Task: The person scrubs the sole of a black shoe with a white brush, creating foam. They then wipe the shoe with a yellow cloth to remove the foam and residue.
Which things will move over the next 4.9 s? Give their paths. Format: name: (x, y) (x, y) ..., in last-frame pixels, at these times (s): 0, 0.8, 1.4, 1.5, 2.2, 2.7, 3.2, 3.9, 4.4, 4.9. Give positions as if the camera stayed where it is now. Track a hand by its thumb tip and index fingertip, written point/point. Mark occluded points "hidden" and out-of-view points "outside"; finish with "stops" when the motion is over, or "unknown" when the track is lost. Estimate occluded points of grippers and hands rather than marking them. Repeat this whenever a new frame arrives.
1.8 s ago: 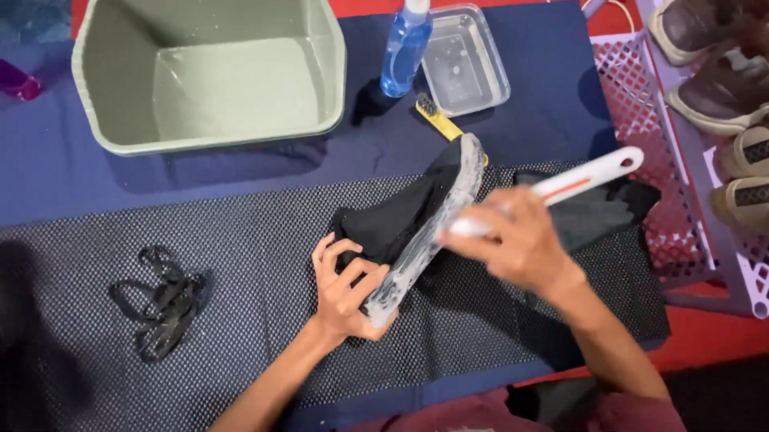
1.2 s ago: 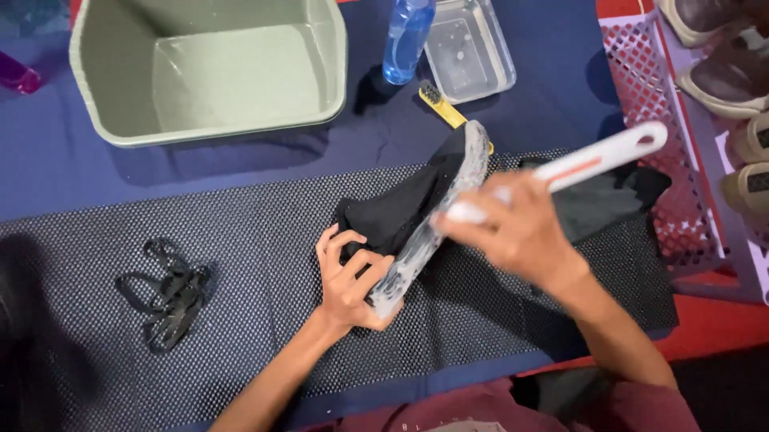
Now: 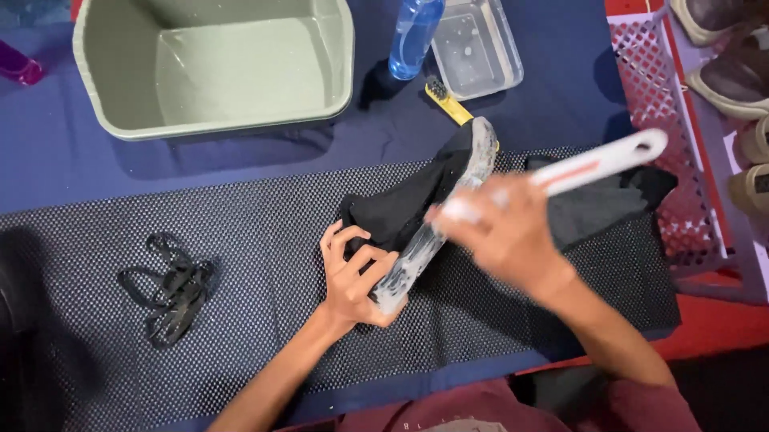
white brush with orange stripe: (550, 180) (573, 189) (556, 192) (556, 195) (540, 193) (570, 139) (576, 136) (564, 160) (561, 165) (512, 222)
right hand: (445, 218)/(440, 222) (472, 203)/(465, 213) (452, 219)/(450, 222) (447, 213)/(449, 216) (438, 231)/(428, 234) (496, 163)/(471, 161) (494, 167)/(469, 171) (481, 196)/(460, 198) (479, 203)/(464, 201) (418, 272)/(405, 274)

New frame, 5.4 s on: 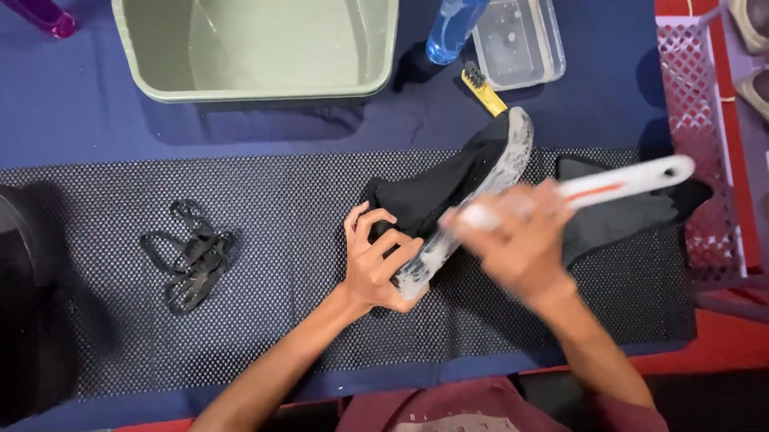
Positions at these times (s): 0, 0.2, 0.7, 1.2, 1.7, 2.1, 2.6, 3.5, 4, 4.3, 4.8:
white brush with orange stripe: (574, 194) (542, 210) (513, 233) (531, 205) (546, 208) (611, 159) (579, 190) (590, 180) (625, 128) (623, 127) (615, 143)
left hand: (426, 272)/(422, 248) (427, 275)/(422, 255) (412, 285)/(418, 247) (421, 265)/(423, 250) (424, 262)/(420, 247) (427, 267)/(421, 247) stops
right hand: (461, 216)/(451, 217) (436, 242)/(434, 251) (408, 286)/(400, 287) (429, 253)/(424, 254) (455, 255)/(436, 262) (525, 181)/(501, 177) (480, 220)/(450, 222) (487, 215)/(461, 213) (562, 145)/(523, 137) (574, 141)/(527, 139) (537, 180)/(508, 191)

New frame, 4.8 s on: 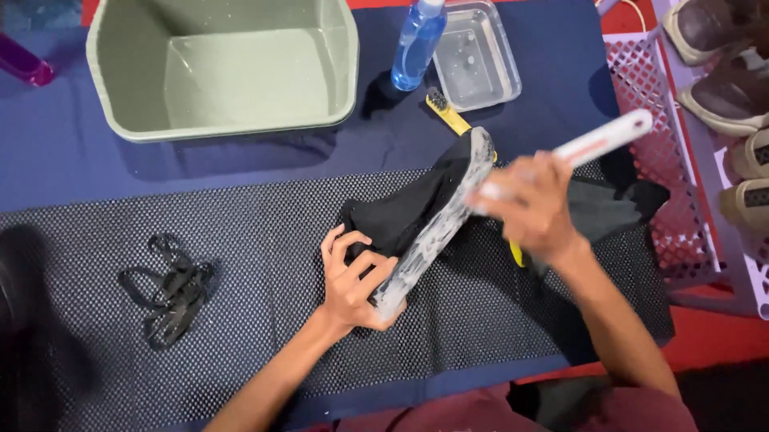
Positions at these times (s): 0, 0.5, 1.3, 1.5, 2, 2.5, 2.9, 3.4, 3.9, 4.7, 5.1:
white brush with orange stripe: (562, 157) (556, 122) (551, 97) (553, 113) (541, 108) (553, 104) (545, 107) (551, 88) (549, 105) (557, 118) (563, 113)
right hand: (496, 195)/(472, 207) (511, 147)/(481, 153) (513, 115)/(475, 117) (499, 141)/(475, 149) (504, 124)/(482, 115) (507, 125)/(487, 119) (498, 129)/(481, 125) (493, 123)/(473, 118) (488, 144)/(472, 141) (496, 157)/(477, 163) (505, 145)/(481, 158)

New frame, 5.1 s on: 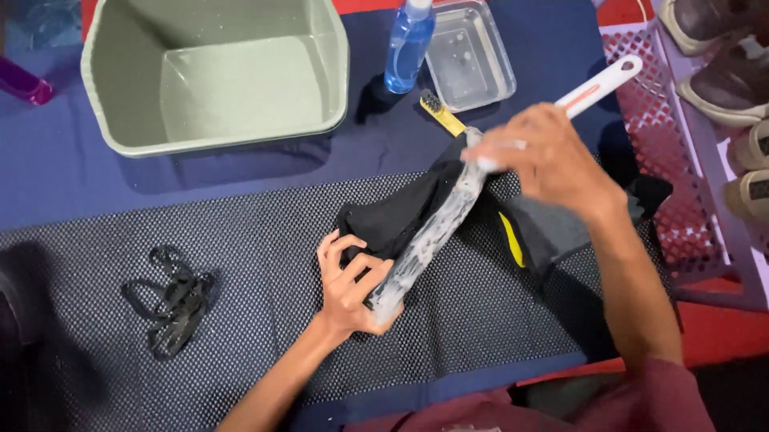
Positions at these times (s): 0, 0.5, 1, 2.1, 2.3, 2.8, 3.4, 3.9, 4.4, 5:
white brush with orange stripe: (556, 113) (554, 129) (553, 141) (561, 151) (554, 159) (541, 189) (530, 173) (554, 159) (547, 153) (551, 151)
right hand: (499, 146)/(475, 160) (491, 174)/(451, 182) (492, 169)/(468, 177) (472, 196)/(464, 194) (472, 204)/(453, 207) (438, 230)/(425, 229) (440, 223)/(420, 222) (470, 190)/(450, 192) (464, 213)/(457, 206) (473, 203)/(466, 195)

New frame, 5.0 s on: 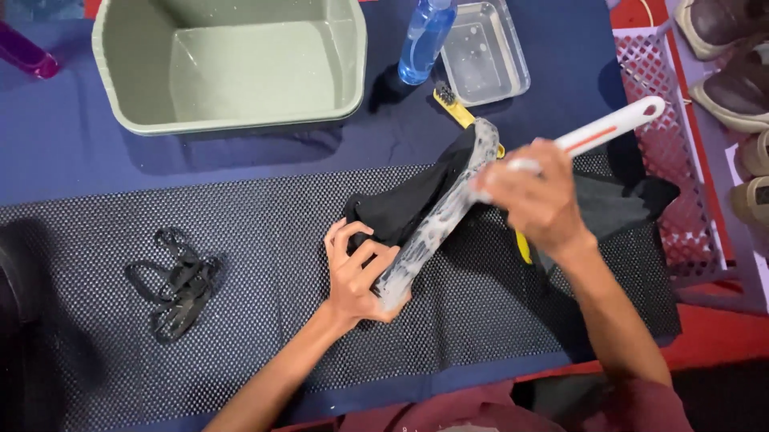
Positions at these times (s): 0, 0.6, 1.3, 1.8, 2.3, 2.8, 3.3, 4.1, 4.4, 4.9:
white brush with orange stripe: (570, 144) (568, 147) (564, 158) (563, 161) (512, 196) (494, 225) (495, 217) (472, 214) (475, 215) (516, 200)
left hand: (405, 278)/(400, 257) (407, 277)/(399, 255) (409, 279)/(401, 257) (411, 278)/(404, 260) (408, 281)/(401, 259) (403, 280)/(400, 257) (402, 281)/(400, 257) (388, 288)/(397, 261) (399, 279)/(399, 262) (406, 280)/(399, 258)
right hand: (488, 194)/(481, 186) (491, 181)/(483, 183) (466, 188)/(449, 187) (489, 185)/(446, 172) (439, 241)/(433, 244) (422, 274)/(416, 280) (419, 258)/(419, 263) (407, 263)/(390, 262) (402, 267)/(393, 266) (448, 230)/(431, 234)

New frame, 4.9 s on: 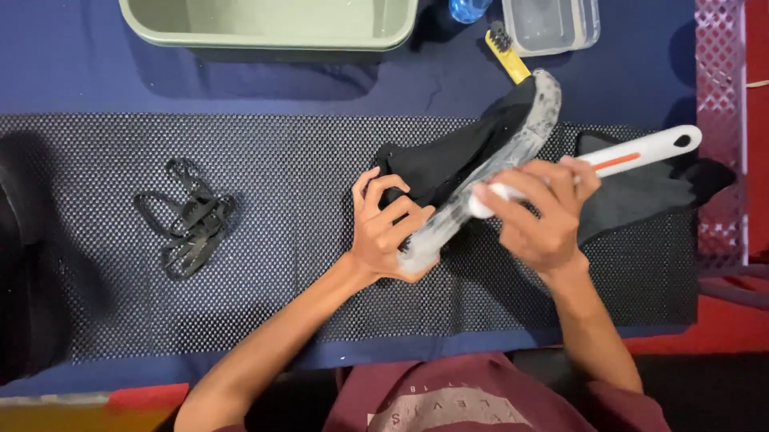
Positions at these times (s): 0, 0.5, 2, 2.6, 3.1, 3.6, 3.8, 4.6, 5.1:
white brush with orange stripe: (584, 168) (580, 177) (668, 109) (662, 109) (668, 106) (619, 158) (601, 179) (637, 156) (627, 166)
right hand: (498, 194)/(475, 196) (489, 203)/(483, 205) (594, 123)/(564, 125) (564, 134)/(522, 126) (573, 126)/(534, 114) (515, 181)/(479, 176) (492, 191)/(461, 190) (550, 158)/(516, 153) (529, 168)/(514, 178)

